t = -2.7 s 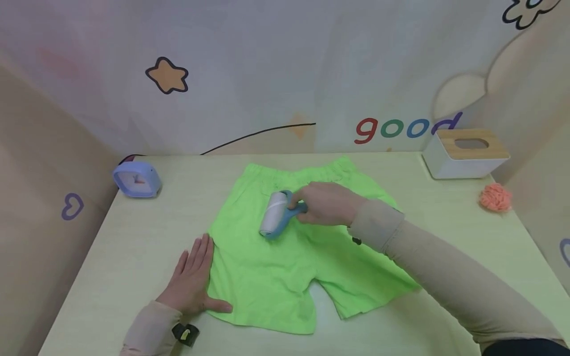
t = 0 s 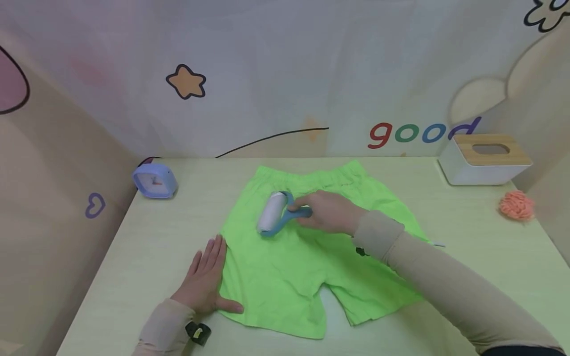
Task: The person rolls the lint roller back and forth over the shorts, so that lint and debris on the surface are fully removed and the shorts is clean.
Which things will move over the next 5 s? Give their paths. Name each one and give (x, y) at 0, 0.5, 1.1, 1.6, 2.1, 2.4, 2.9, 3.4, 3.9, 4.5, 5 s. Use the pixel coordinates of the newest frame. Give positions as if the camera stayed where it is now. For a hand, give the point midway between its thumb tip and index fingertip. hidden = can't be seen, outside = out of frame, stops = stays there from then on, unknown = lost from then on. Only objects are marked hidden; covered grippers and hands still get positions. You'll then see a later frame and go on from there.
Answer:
lint roller with blue handle: (276, 214) (327, 214) (359, 216) (367, 217) (392, 225) (407, 228) (406, 227) (386, 204) (327, 187) (287, 192) (307, 195)
right hand: (297, 214) (345, 214) (377, 217) (388, 223) (410, 233) (422, 234) (418, 224) (404, 207) (351, 192) (309, 192) (328, 192)

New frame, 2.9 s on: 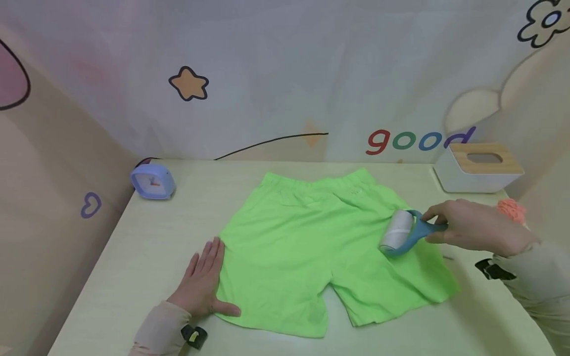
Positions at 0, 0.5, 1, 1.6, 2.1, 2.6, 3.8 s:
lint roller with blue handle: (403, 231) (384, 209) (326, 191) (286, 196) (306, 198) (357, 202) (436, 225)
right hand: (415, 229) (402, 212) (350, 196) (308, 196) (327, 196) (379, 200) (457, 228)

